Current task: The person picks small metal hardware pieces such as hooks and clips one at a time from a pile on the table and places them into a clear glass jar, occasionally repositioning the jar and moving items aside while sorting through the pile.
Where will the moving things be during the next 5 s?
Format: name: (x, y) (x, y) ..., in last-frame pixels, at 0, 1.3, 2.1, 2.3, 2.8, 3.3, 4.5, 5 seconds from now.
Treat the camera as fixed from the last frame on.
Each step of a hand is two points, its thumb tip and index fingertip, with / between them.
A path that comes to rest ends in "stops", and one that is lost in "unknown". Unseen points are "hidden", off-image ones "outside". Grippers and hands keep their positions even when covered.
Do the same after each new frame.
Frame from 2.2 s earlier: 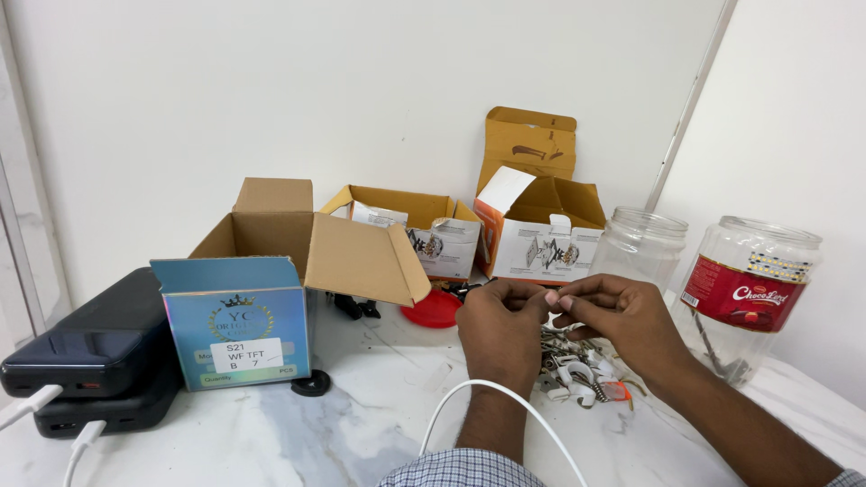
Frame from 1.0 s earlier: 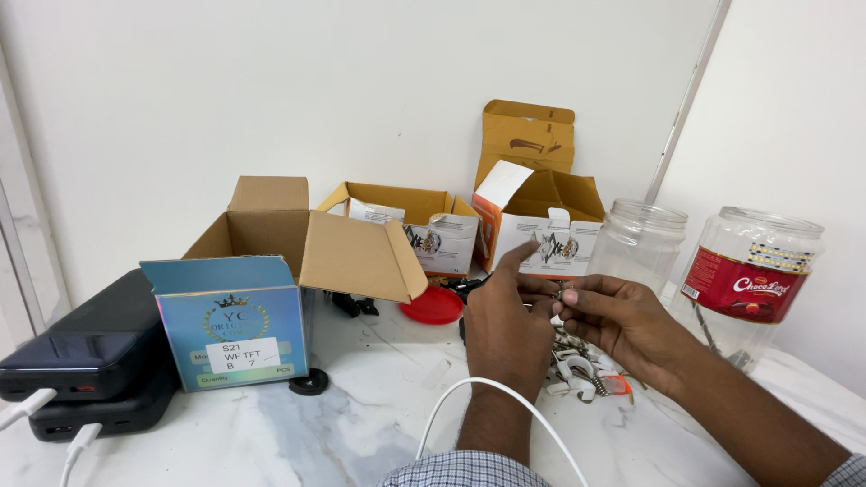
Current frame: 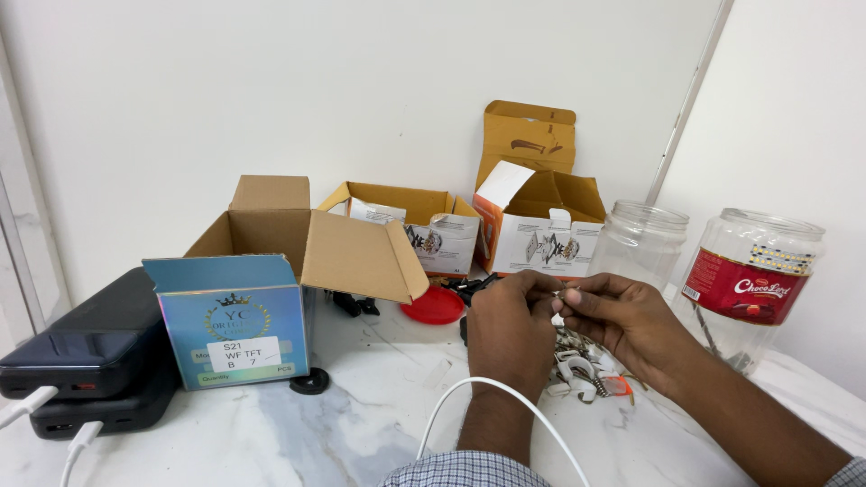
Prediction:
small metal screw: (558, 292) (648, 205) hidden hidden hidden hidden hidden hidden
left hand: (551, 300)/(553, 287) (529, 318)/(537, 312) (519, 342)/(491, 295) (524, 348)/(487, 293) (526, 333)/(511, 307) (537, 311)/(531, 291) (541, 318)/(539, 302) (539, 318)/(535, 308)
right hand: (577, 293)/(569, 293) (656, 204)/(648, 195) (544, 352)/(520, 328) (537, 344)/(519, 330) (546, 305)/(537, 299) (551, 299)/(541, 295) (550, 309)/(541, 304) (547, 313)/(541, 310)

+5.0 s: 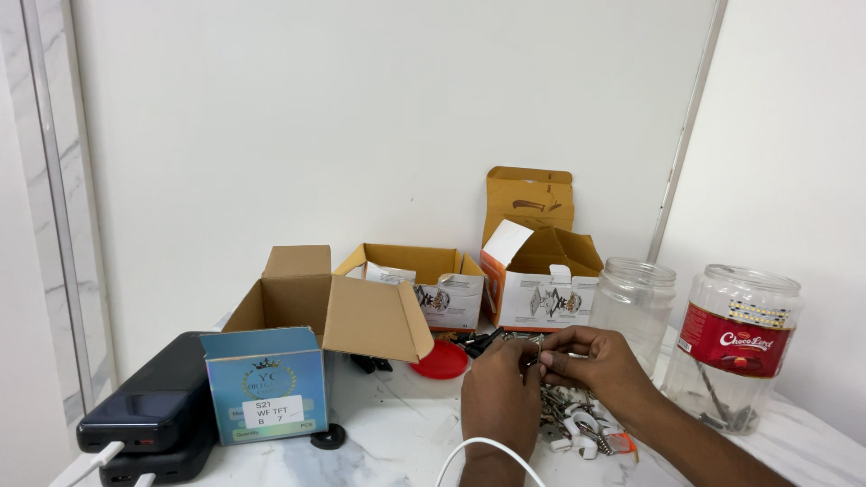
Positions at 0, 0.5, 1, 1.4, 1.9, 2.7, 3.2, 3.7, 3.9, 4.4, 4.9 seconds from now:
small metal hook: (540, 348) (532, 364) (531, 360) (532, 358) (534, 353) (537, 356) (588, 335) (601, 350) (599, 349) (570, 331) (628, 245)
thin metal nail: hidden hidden hidden hidden hidden (524, 349) (507, 334) (508, 330) (507, 328) (509, 329) (512, 335)
left hand: (537, 364)/(533, 354) (527, 369)/(528, 362) (527, 362)/(527, 357) (524, 358)/(521, 356) (528, 356)/(524, 353) (523, 350)/(523, 346) (518, 337)/(511, 329) (519, 333)/(510, 326) (517, 331)/(509, 325) (520, 334)/(510, 326) (523, 338)/(514, 332)
right hand: (549, 356)/(544, 352) (544, 372)/(536, 365) (543, 366)/(538, 358) (546, 362)/(540, 355) (550, 358)/(543, 350) (550, 350)/(544, 346) (589, 333)/(565, 318) (607, 345)/(560, 322) (604, 349)/(559, 322) (580, 330)/(561, 324) (635, 249)/(626, 238)

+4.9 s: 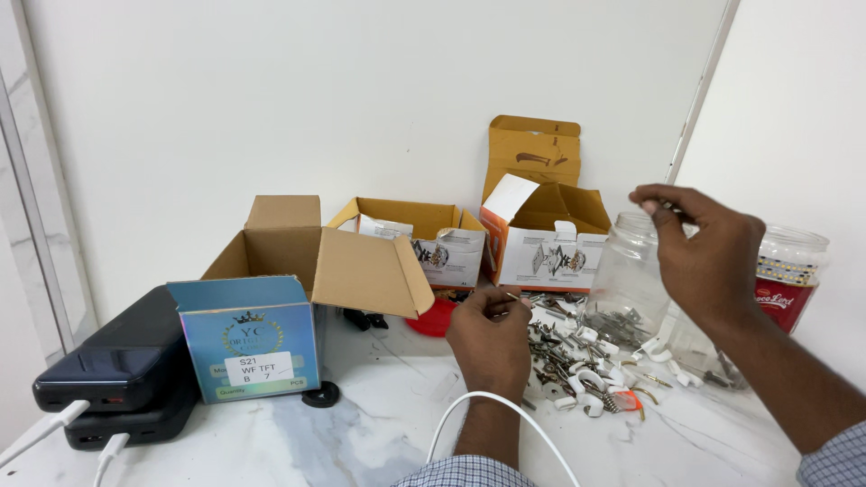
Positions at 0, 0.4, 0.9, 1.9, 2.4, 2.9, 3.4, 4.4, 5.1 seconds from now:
thin metal nail: (514, 298) (517, 301) (517, 296) (544, 297) (539, 306) (635, 184) hidden hidden hidden
left hand: (527, 300)/(517, 295) (527, 305)/(519, 301) (528, 299)/(519, 295) (532, 298)/(532, 295) (534, 305)/(527, 302) (531, 311)/(534, 305) (521, 326)/(523, 314) (521, 348)/(506, 343) (544, 292)/(535, 301)
right hand: (648, 207)/(639, 196) (645, 205)/(653, 188) (559, 284)/(545, 266) (561, 294)/(548, 296) (552, 308)/(543, 304) (649, 191)/(652, 187) (547, 300)/(545, 284) (541, 318)/(533, 312) (566, 290)/(559, 278)

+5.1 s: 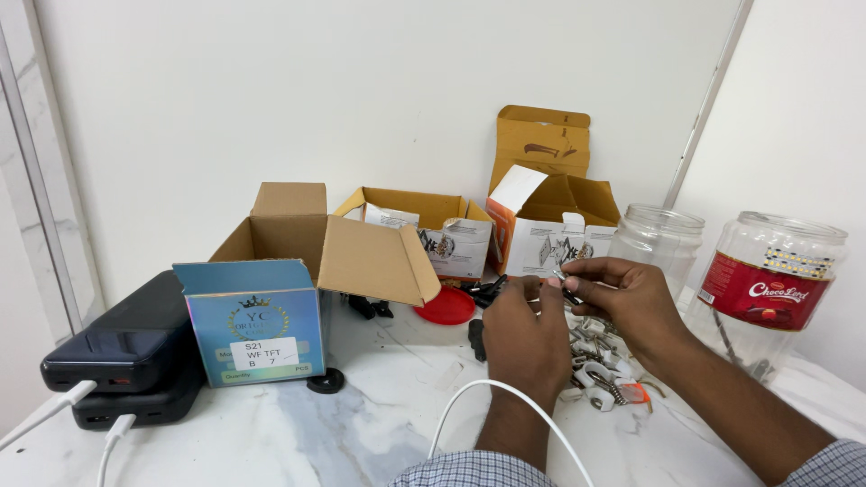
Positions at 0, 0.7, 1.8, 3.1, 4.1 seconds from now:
silver metal pin: (560, 276) (546, 288) (581, 284) hidden hidden
short metal screw: hidden hidden (515, 283) (549, 300) (548, 309)
left hand: (553, 285)/(543, 294) (511, 307)/(549, 297) (511, 287)/(513, 273) (542, 293)/(552, 289) (550, 303)/(560, 297)
right hand: (574, 284)/(567, 273) (557, 290)/(549, 280) (597, 285)/(558, 271) (626, 264)/(622, 249) (560, 320)/(551, 301)

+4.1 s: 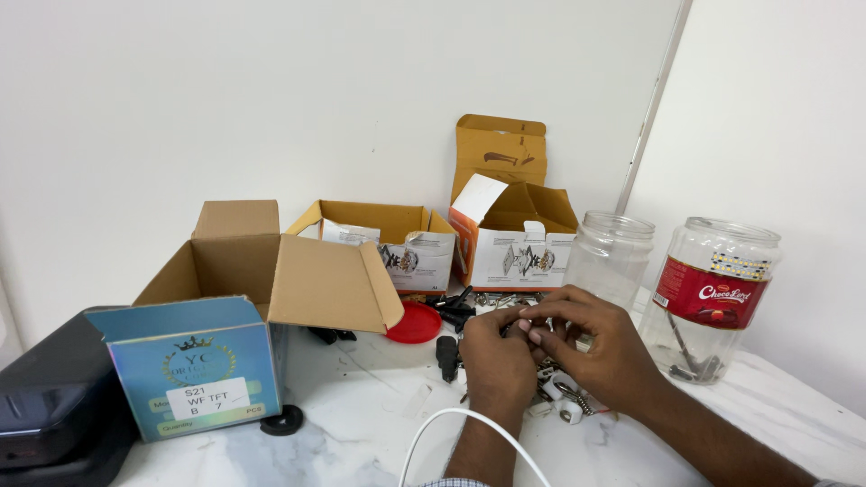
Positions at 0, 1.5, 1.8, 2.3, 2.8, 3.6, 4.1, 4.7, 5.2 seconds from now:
clear unlabeled jar: (606, 268) (606, 268) (606, 268) (606, 268) (606, 268) (606, 268) (606, 268) (605, 288) (605, 281)
jar with red ChocoLord label: (706, 300) (706, 300) (706, 300) (706, 300) (706, 300) (706, 300) (706, 300) (706, 300) (725, 301)
short metal screw: (521, 325) (630, 200) hidden hidden hidden hidden hidden hidden hidden
small metal fastener: hidden hidden hidden (515, 319) (522, 321) (520, 314) (619, 220) hidden hidden
left hand: (523, 318)/(532, 311) (500, 299)/(530, 305) (498, 303)/(526, 302) (507, 322)/(454, 294) (517, 335)/(481, 274) (498, 313)/(505, 290) (503, 322)/(515, 301) (505, 326)/(514, 304) (506, 329)/(516, 307)
right hand: (533, 335)/(524, 316) (645, 208)/(635, 195) (634, 220)/(621, 204) (515, 333)/(492, 306) (526, 327)/(522, 313) (534, 321)/(523, 311) (625, 220)/(622, 216) (621, 236)/(620, 219) (607, 271)/(602, 239)

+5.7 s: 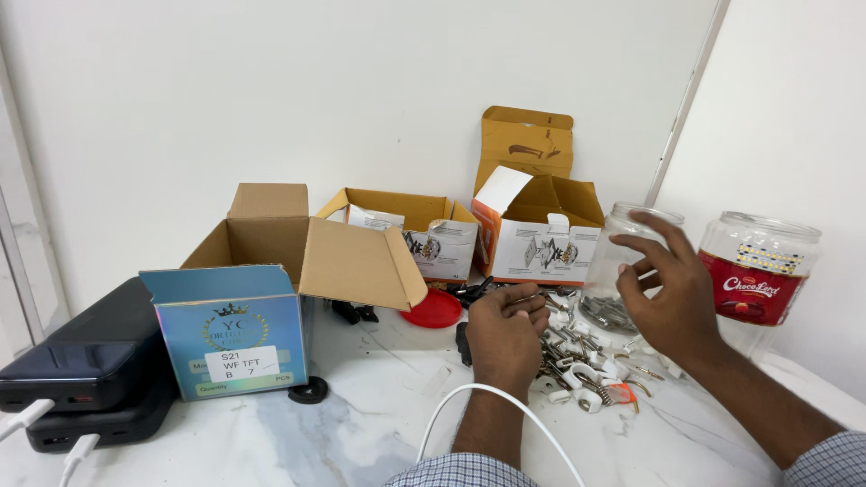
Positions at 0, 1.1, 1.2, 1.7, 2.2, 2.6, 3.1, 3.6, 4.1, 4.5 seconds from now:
small metal clip: hidden hidden hidden (528, 300) (535, 294) (529, 278) (536, 276) (536, 278) (544, 279) (547, 282)
left hand: (522, 312)/(533, 293) (497, 255)/(513, 257) (511, 255)/(510, 266) (526, 300)/(525, 295) (527, 295)/(531, 287) (514, 275)/(517, 268) (523, 277)/(525, 262) (526, 278)/(532, 258) (538, 287)/(535, 280) (546, 290)/(545, 285)
right hand: (625, 270)/(615, 243) (523, 333)/(514, 305) (523, 339)/(514, 303) (542, 299)/(530, 295) (549, 292)/(537, 286) (558, 283)/(543, 274) (563, 280)/(551, 266) (564, 280)/(551, 270) (562, 281)/(547, 275) (561, 279)/(544, 281)

